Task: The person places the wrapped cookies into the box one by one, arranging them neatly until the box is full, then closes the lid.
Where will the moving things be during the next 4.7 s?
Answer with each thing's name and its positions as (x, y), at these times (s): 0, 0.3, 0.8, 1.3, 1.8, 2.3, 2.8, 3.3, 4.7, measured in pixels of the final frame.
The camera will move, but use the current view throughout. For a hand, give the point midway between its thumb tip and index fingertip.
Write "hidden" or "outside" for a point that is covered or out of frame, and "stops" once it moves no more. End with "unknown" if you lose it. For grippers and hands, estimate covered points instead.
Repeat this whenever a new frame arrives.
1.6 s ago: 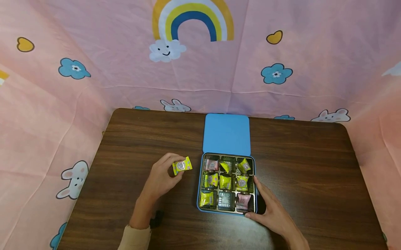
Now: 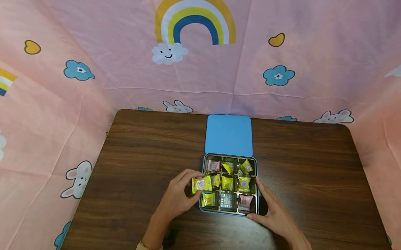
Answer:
yellow wrapped cookie: (201, 184) (204, 187) (211, 191) (218, 196) (223, 199) (228, 205) stops
left hand: (196, 183) (199, 185) (206, 190) (213, 195) (218, 198) (219, 198) (217, 195) (211, 189) (203, 162)

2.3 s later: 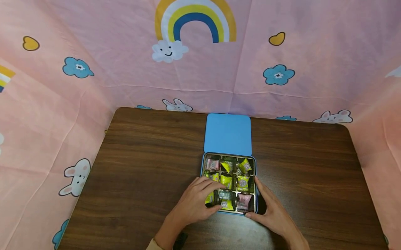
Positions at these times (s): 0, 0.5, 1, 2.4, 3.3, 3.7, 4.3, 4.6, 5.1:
left hand: (218, 197) (216, 194) (210, 188) (202, 161) (197, 146) (194, 144) (198, 142) (199, 142) (201, 143)
right hand: (244, 195) (245, 194) (245, 189) (253, 166) (255, 149) unknown

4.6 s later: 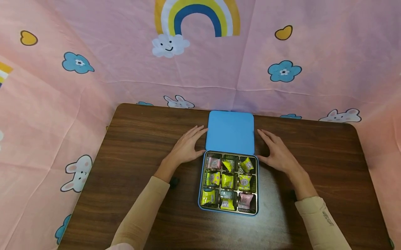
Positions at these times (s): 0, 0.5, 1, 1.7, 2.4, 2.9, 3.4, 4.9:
blue square tin lid: (231, 131) (231, 131) (230, 131) (230, 131) (230, 130) (230, 130) (231, 128) (233, 148)
left hand: (200, 140) (203, 141) (203, 141) (204, 141) (204, 139) (204, 138) (204, 137) (201, 156)
right hand: (251, 144) (247, 143) (245, 143) (245, 143) (245, 142) (245, 140) (248, 140) (253, 163)

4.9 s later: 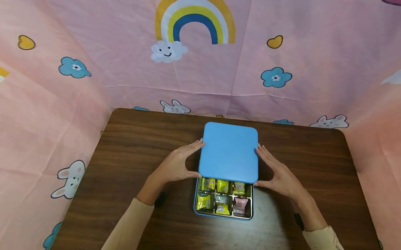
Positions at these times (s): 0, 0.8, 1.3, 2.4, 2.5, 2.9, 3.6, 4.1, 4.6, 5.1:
blue square tin lid: (229, 151) (230, 169) (227, 178) (226, 186) stops
left hand: (197, 160) (196, 178) (194, 187) unknown
right hand: (249, 167) (250, 185) (249, 194) (246, 201) (246, 201) (245, 201) (244, 199) (245, 199) (245, 199) (245, 194)

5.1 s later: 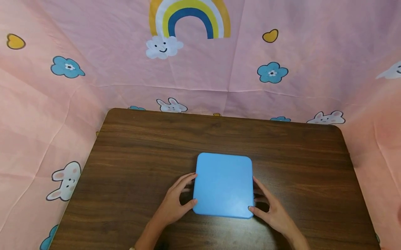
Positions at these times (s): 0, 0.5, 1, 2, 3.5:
left hand: (191, 186) (192, 177) (192, 167) (195, 154) (198, 153)
right hand: (244, 191) (244, 184) (244, 174) (240, 158) (239, 157)

